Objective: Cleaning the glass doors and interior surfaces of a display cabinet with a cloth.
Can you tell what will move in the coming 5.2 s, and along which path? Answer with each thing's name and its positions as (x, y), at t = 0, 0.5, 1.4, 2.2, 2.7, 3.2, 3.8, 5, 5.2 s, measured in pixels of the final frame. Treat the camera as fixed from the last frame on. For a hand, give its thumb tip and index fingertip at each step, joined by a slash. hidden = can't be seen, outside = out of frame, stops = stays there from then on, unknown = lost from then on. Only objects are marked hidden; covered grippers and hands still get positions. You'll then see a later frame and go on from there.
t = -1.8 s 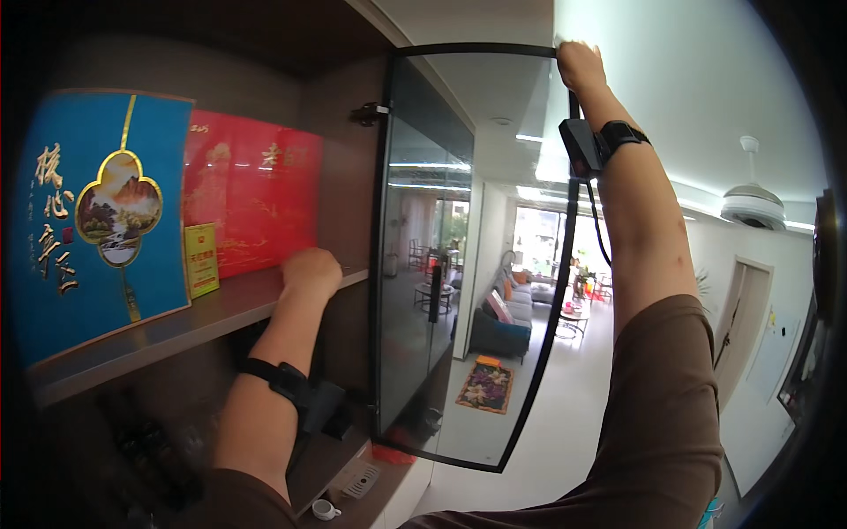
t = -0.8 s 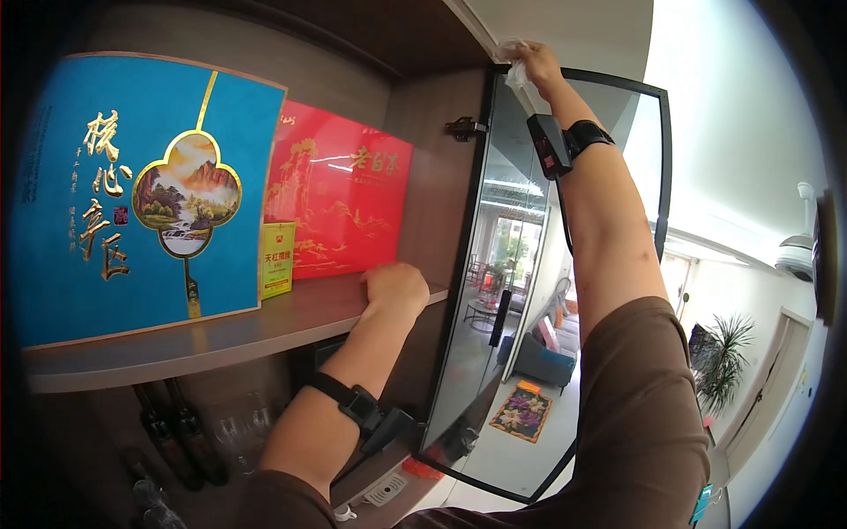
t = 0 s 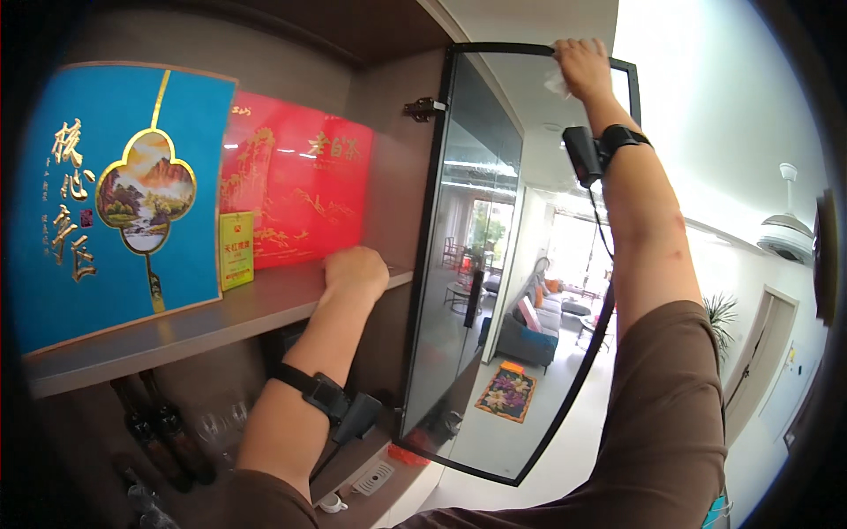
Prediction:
white cleaning cloth: (557, 82) (605, 112) (593, 331) (522, 449) (492, 484) (424, 469) (495, 491) outside outside
black-framed glass cabinet door: (519, 262) (519, 262) (519, 262) (519, 262) (519, 262) (519, 262) (496, 339) (349, 374) (338, 371)
left hand: (380, 265)/(364, 268) (377, 263)/(359, 263) (369, 257)/(350, 253) (365, 246)/(348, 241) (365, 249)/(342, 243) (371, 252)/(348, 245) (372, 254)/(360, 251) (318, 526)/(325, 525) outside/(316, 526)
right hand: (561, 55)/(562, 47) (625, 99)/(633, 94) (580, 345)/(598, 325) (533, 438)/(549, 426) (506, 474)/(508, 473) (436, 460)/(435, 460) (511, 473)/(495, 469) (345, 525)/(347, 526) (331, 520)/(334, 520)

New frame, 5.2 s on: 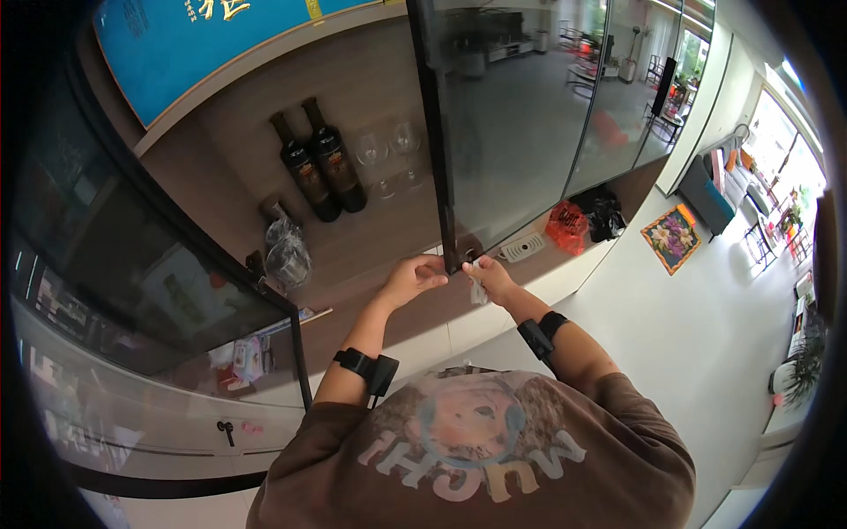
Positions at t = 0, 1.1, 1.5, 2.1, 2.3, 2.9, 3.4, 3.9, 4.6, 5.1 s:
white cleaning cloth: (476, 288) (458, 288) (469, 277) (481, 264) (496, 252) (513, 257) (529, 260) (538, 261) (524, 53) outside
black-framed glass cabinet door: (510, 93) (494, 111) (494, 111) (494, 111) (494, 111) (494, 111) (494, 111) (494, 111) (506, 34) outside
left hand: (446, 278)/(444, 264) (456, 279)/(454, 269) (453, 270)/(457, 266) (457, 269)/(462, 256) (477, 261)/(481, 247) (509, 252)/(515, 260) (491, 233)/(497, 235) (543, 296)/(547, 290) (439, 174)/(421, 153) (440, 178)/(427, 160)
right hand: (462, 265)/(465, 268) (457, 274)/(445, 266) (483, 267)/(482, 268) (497, 249)/(495, 248) (512, 228)/(508, 223) (532, 229)/(526, 228) (573, 247)/(569, 245) (541, 267)/(522, 259) (496, 90)/(501, 55) outside

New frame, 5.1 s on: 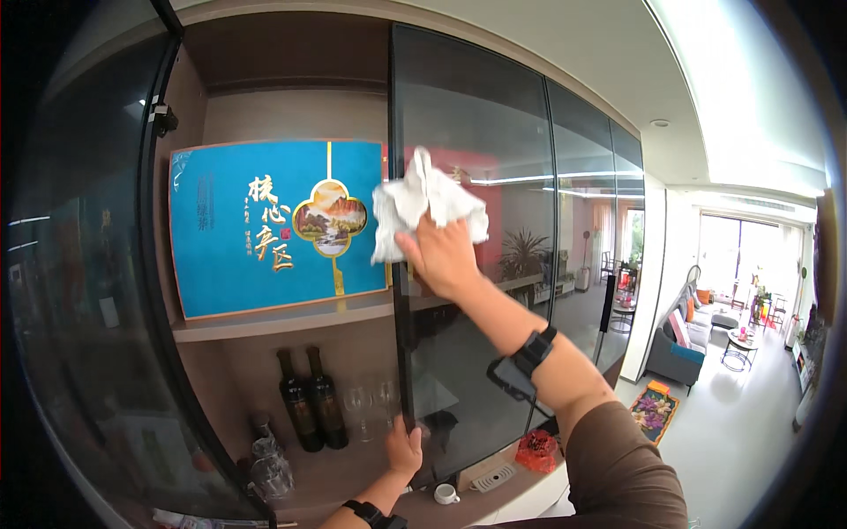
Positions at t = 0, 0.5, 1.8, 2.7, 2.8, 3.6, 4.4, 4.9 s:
white cleaning cloth: (426, 205) (437, 64) (561, 215) (520, 442) (518, 446) (400, 502) (510, 383) (543, 167)
black-framed glass cabinet door: (476, 258) (475, 254) (460, 286) (455, 360) (455, 361) (454, 355) (462, 297) (472, 268)
left hand: (419, 428)/(407, 412) (419, 433)/(412, 420) (411, 435)/(404, 424) (401, 427)/(399, 414) (402, 427)/(399, 414) (403, 428)/(401, 418) (408, 432)/(403, 422) (412, 435)/(406, 428)
right hand: (399, 238)/(417, 212) (412, 81)/(427, 69) (545, 234)/(560, 207) (505, 438)/(504, 438) (500, 443)/(495, 446) (417, 490)/(407, 493) (483, 399)/(497, 388) (513, 175)/(530, 151)

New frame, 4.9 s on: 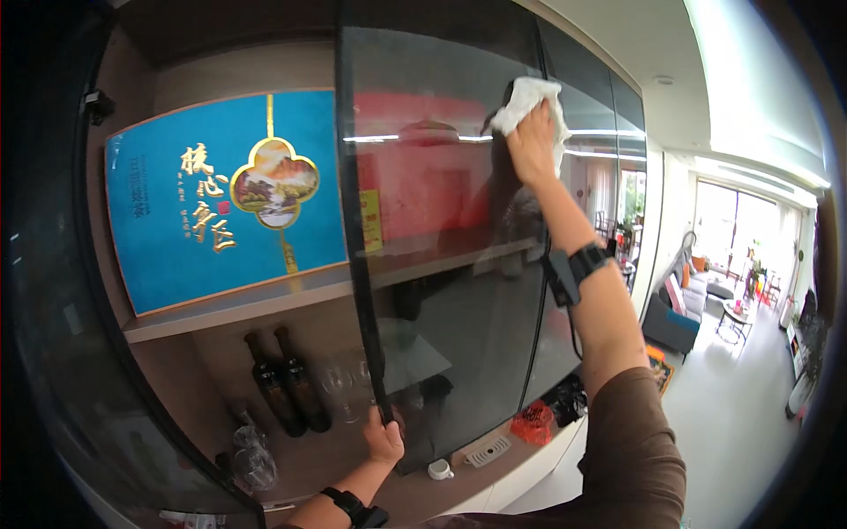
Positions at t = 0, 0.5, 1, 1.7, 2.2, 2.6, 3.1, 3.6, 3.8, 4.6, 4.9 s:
white cleaning cloth: (533, 115) (439, 132) (494, 145) outside outside outside (535, 11) outside outside (384, 3) (376, 62)
black-framed glass cabinet door: (454, 231) (457, 230) (463, 234) (468, 232) (473, 230) (465, 219) (467, 213) (457, 238) (470, 238) (476, 233) (463, 249)
left hand: (391, 423)/(386, 413) (396, 422)/(392, 410) (399, 419)/(391, 407) (407, 417)/(394, 400) (416, 415)/(400, 396) (409, 421)/(397, 408) (406, 419)/(394, 408) (412, 409)/(395, 393) (415, 409)/(397, 392) (412, 413)/(392, 396) (407, 415)/(392, 401)
right hand: (497, 124)/(517, 97) (428, 186)/(409, 143) (470, 169)/(485, 140) outside outside outside (494, 2)/outside outside outside (350, 11)/outside (351, 90)/(342, 72)

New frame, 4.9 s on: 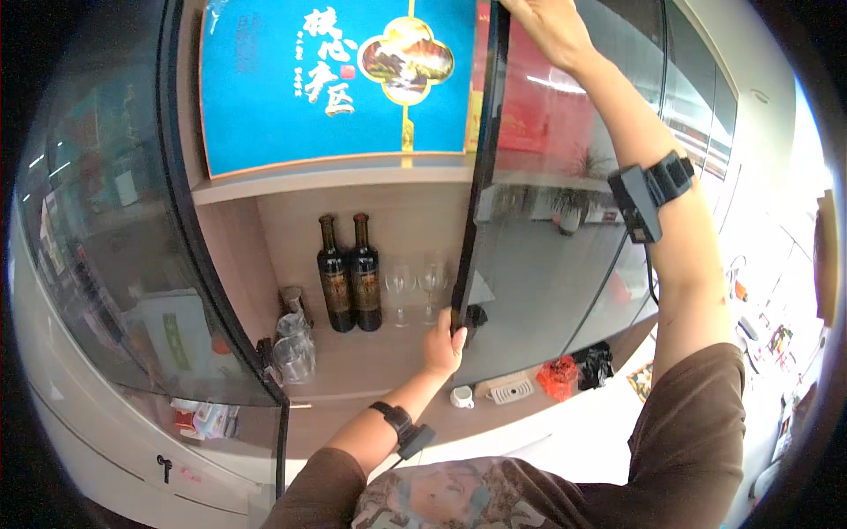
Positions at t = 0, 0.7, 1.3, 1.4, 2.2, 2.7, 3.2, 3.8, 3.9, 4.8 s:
white cleaning cloth: outside (491, 155) (496, 314) (504, 311) (570, 166) (522, 313) (595, 83) (615, 250) (597, 283) (514, 369)
black-framed glass cabinet door: (562, 179) (559, 197) (549, 204) (548, 208) (526, 211) (531, 212) (529, 206) (529, 228) (526, 230) (515, 279)
left hand: (468, 327)/(455, 310) (466, 325)/(455, 316) (462, 324)/(451, 309) (461, 326)/(451, 311) (444, 327)/(431, 304) (449, 327)/(435, 304) (441, 328)/(429, 303) (441, 326)/(430, 299) (444, 325)/(433, 300) (452, 321)/(446, 311)
right hand: outside (498, 197)/(476, 173) (488, 342)/(481, 312) (488, 338)/(485, 306) (543, 192)/(551, 169) (502, 335)/(511, 319) (595, 99)/(601, 82) (594, 265)/(607, 246) (576, 297)/(591, 278) (508, 364)/(518, 366)

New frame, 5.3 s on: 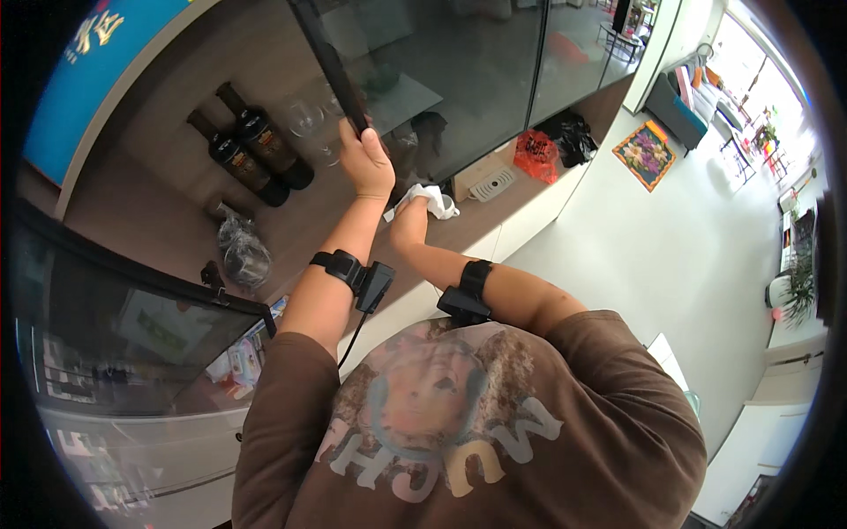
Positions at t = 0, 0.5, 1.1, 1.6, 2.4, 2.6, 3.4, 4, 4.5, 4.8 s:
white cleaning cloth: (426, 201) (410, 195) (396, 112) (388, 79) outside outside (395, 176) (349, 203) (314, 231) (366, 223)
black-framed glass cabinet door: (430, 53) (439, 3) outside outside outside outside (425, 42) stops
left hand: (370, 128)/(369, 120) (358, 128)/(390, 125) (359, 128)/(393, 144) (365, 130)/(398, 138) (366, 128)/(399, 138) (367, 130)/(395, 139) (363, 174)/(381, 177) (360, 283)/(367, 279) (359, 301)/(362, 297) (367, 223)/(351, 205)
right hand: (407, 198)/(415, 195) (399, 199)/(406, 185) (403, 103)/(385, 103) (386, 42)/(364, 44) outside (340, 11)/outside (405, 209)/(386, 190) (342, 234)/(333, 205) (335, 260)/(310, 237) (385, 249)/(364, 239)

